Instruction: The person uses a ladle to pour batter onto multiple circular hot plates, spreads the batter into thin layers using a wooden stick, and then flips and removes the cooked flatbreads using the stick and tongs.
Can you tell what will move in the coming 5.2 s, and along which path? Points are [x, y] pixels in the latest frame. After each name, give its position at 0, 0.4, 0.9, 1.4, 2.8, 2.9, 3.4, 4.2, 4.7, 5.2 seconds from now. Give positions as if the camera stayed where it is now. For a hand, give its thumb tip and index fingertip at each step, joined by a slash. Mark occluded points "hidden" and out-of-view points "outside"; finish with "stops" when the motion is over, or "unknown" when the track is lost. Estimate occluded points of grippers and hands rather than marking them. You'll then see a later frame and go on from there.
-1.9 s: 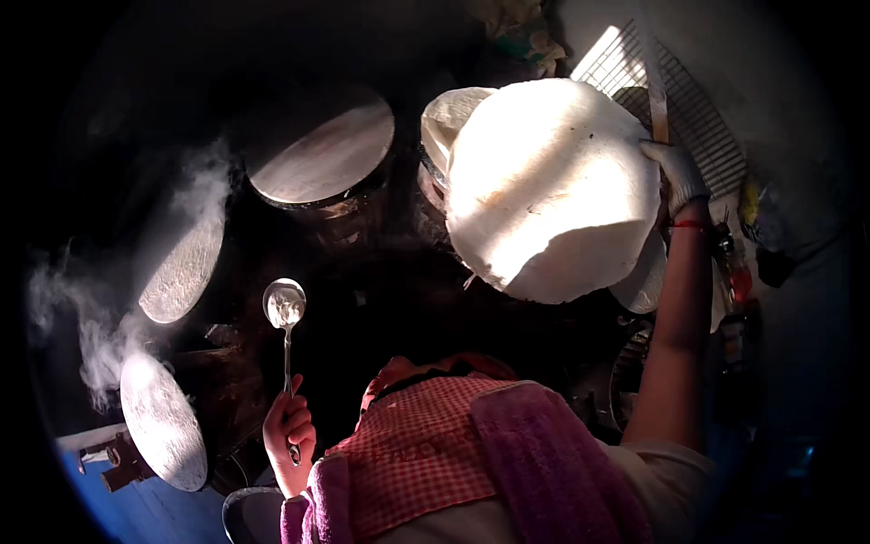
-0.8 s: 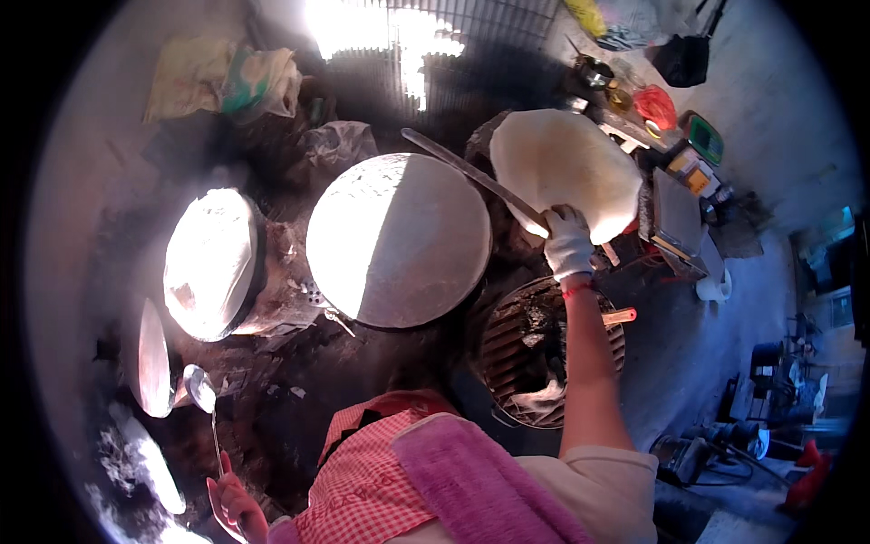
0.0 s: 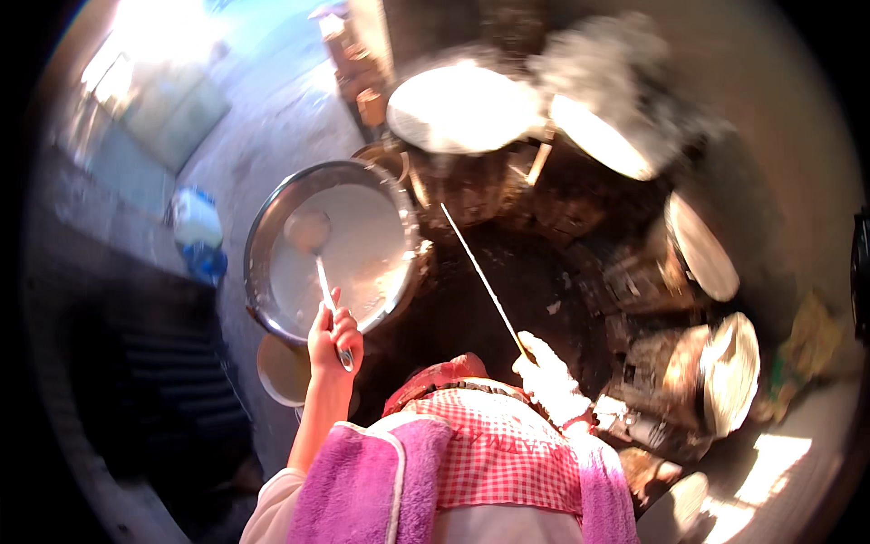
metal ladle: [307, 230] [350, 253] [329, 238] [170, 92] [769, 240] [760, 241] [721, 189] [625, 81] [648, 103] [638, 91]
long flat wooden stick: [484, 282] [362, 267] [379, 265] [267, 133] [738, 303] [732, 289] [719, 264] [718, 258] [715, 223] [713, 233]
left hand: [320, 304]/[338, 289] [344, 310]/[344, 311] [344, 281]/[355, 287] [179, 213]/[206, 184] [741, 229]/[739, 246] [735, 245]/[730, 257] [696, 222]/[693, 208] [599, 133]/[599, 129] [630, 156]/[629, 152] [625, 157]/[623, 150]
right hand: [521, 362]/[524, 338] [397, 287]/[397, 284] [424, 289]/[413, 271] [365, 191]/[342, 162] [707, 340]/[707, 337] [698, 326]/[702, 323] [696, 278]/[692, 278] [711, 271]/[709, 270] [707, 259]/[704, 257] [712, 272]/[707, 271]

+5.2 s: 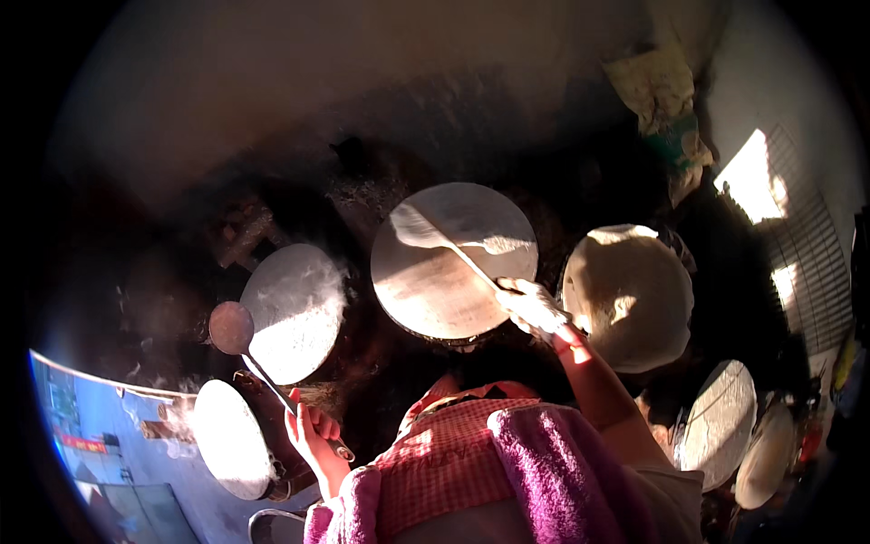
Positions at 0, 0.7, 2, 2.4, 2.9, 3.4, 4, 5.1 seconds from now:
metal ladle: [231, 328] [235, 313] [453, 312] [249, 298] [233, 326] [285, 307] [366, 259] [388, 252]
long flat wooden stick: [458, 252] [444, 245] [547, 328] [385, 299] [510, 300] [525, 269] [507, 282] [471, 297]
left hand: [300, 405]/[295, 389] [291, 392]/[289, 377] [406, 395]/[403, 361] [285, 404]/[293, 391] [277, 412]/[285, 398] [319, 408]/[325, 393] [374, 386]/[379, 368] [349, 364]/[378, 347]
right hand: [503, 292]/[498, 289] [507, 266]/[498, 261] [518, 406]/[526, 400] [387, 344]/[389, 347] [529, 335]/[524, 346] [543, 316]/[536, 326] [526, 330]/[528, 320] [492, 360]/[493, 352]

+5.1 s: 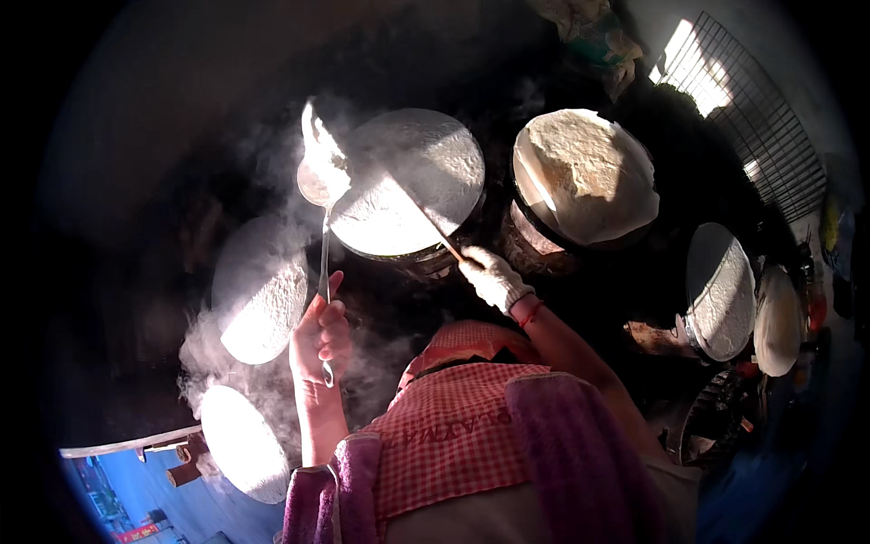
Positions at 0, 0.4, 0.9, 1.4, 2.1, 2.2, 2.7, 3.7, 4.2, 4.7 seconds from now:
metal ladle: [322, 177] [282, 162] [392, 253] [465, 267] [588, 313] [596, 311] [624, 297] [423, 393] [388, 411] [389, 430]
long flat wooden stick: [423, 212] [530, 153] [505, 121] [802, 167] hidden hidden [798, 381] [509, 314] [516, 320] [517, 321]
thin round flatbread: [585, 175] [585, 175] [592, 174] [699, 205] [812, 272] [814, 276] [771, 315] [777, 319] stops
left hand: [315, 300]/[338, 275] [270, 323]/[289, 294] [379, 365]/[405, 341] [428, 377]/[456, 360] [541, 408]/[569, 391] [547, 407]/[576, 390] [587, 395]/[604, 372] [455, 484]/[470, 462] [440, 498]/[450, 469] [443, 517]/[452, 484]
right hand: [462, 268]/[461, 261] [549, 239]/[555, 232] [554, 184]/[551, 177] [780, 207]/[774, 206] [851, 298]/[850, 294] [848, 310]/[847, 309] [782, 360]/[780, 364] [555, 287]/[554, 275] [565, 289]/[558, 290] [565, 291]/[558, 292]

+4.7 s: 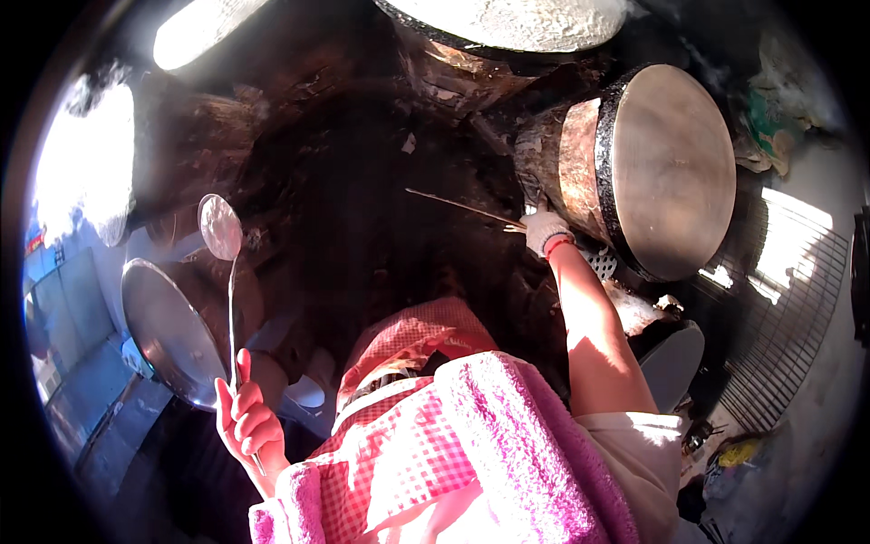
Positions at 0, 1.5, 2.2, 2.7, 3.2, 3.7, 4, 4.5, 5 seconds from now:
metal ladle: [220, 227] [172, 339] hidden [115, 399] [149, 333] [716, 344] [775, 293] [753, 117] outside
long flat wooden stick: [466, 208] [200, 349] [87, 412] [136, 376] [219, 293] [645, 380] [694, 343] [687, 256] [686, 224]
left hand: [215, 381]/[243, 350] [198, 365]/[205, 364] [122, 478]/[116, 465] [169, 441]/[166, 426] [181, 396]/[184, 386] [557, 371]/[581, 383] [723, 276]/[717, 288] [701, 157]/[695, 129] outside/[529, 1]
right hand: [535, 229]/[529, 223] [219, 366]/[213, 347] [112, 415]/[111, 397] [168, 403]/[156, 375] [296, 401]/[300, 375] [577, 430]/[583, 404] [612, 399]/[620, 372] [620, 286]/[627, 280] [655, 243]/[658, 237]

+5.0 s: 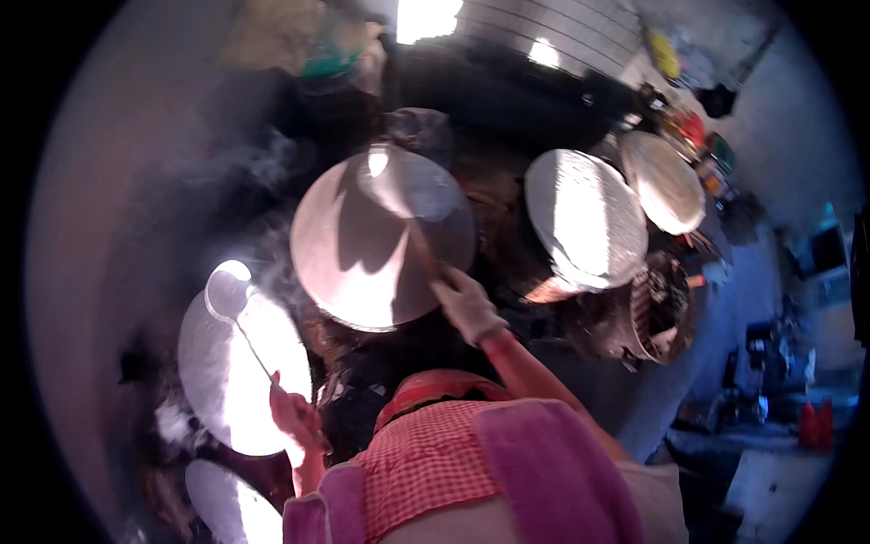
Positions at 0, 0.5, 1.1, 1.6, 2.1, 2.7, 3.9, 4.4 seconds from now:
metal ladle: [228, 290] [171, 359] [193, 387] [189, 404] [188, 378] [196, 386] [377, 304] [209, 367]
long flat wooden stick: [420, 241] [377, 226] [415, 220] [359, 219] [371, 236] [382, 181] [433, 285] [329, 307]
left hand: [279, 390]/[274, 373] [261, 420]/[248, 406] [310, 433]/[290, 422] [308, 438]/[287, 425] [298, 424]/[280, 411] [295, 434]/[280, 424] [419, 429]/[390, 400] [319, 476]/[314, 452]
right hand: [437, 280]/[434, 266] [434, 279]/[428, 269] [461, 271]/[452, 266] [426, 253]/[420, 254] [448, 262]/[436, 257] [461, 189]/[451, 178] [526, 310]/[516, 291] [350, 350]/[353, 353]

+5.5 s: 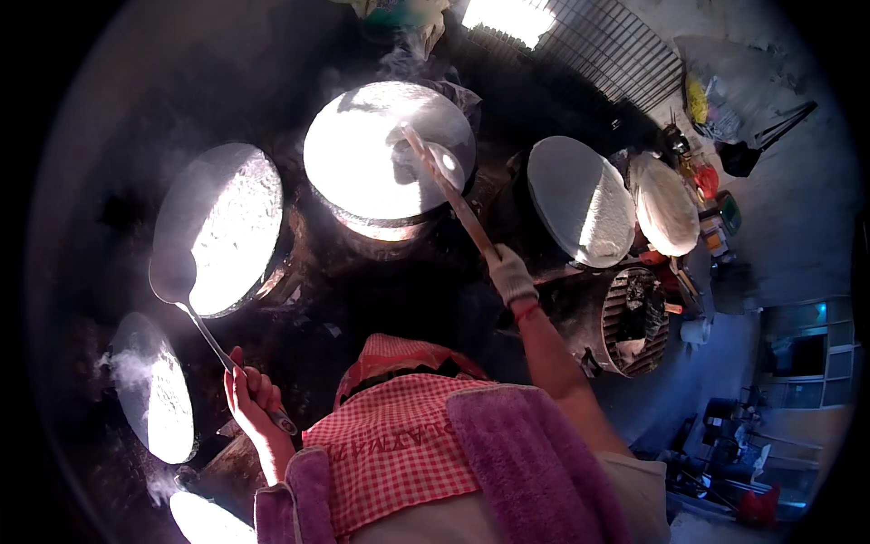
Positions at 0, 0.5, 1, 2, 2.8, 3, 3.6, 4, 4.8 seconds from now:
metal ladle: [171, 272] [239, 237] [321, 157] [417, 133] [320, 166] [358, 182] [428, 111] [435, 91] [636, 159]
long flat wooden stick: [451, 194] [440, 148] [430, 173] [471, 185] [503, 193] [547, 168] [533, 141] [691, 133] [710, 237]
thin round flatbread: [580, 201] [580, 201] [580, 201] [580, 201] [580, 201] [580, 201] [580, 201] [631, 157] [640, 202]
left hand: [232, 367]/[235, 347] [309, 352]/[307, 328] [348, 272]/[340, 258] [365, 235]/[397, 216] [247, 259]/[283, 248] [295, 276]/[335, 263] [355, 226]/[389, 214] [377, 191]/[409, 181] [623, 189]/[619, 197]
right hand: [484, 245]/[485, 254] [473, 204]/[468, 217] [454, 206]/[446, 198] [492, 222]/[480, 215] [508, 284]/[517, 275] [552, 250]/[565, 242] [590, 196]/[583, 192] [681, 145]/[686, 135] [686, 236]/[688, 240]

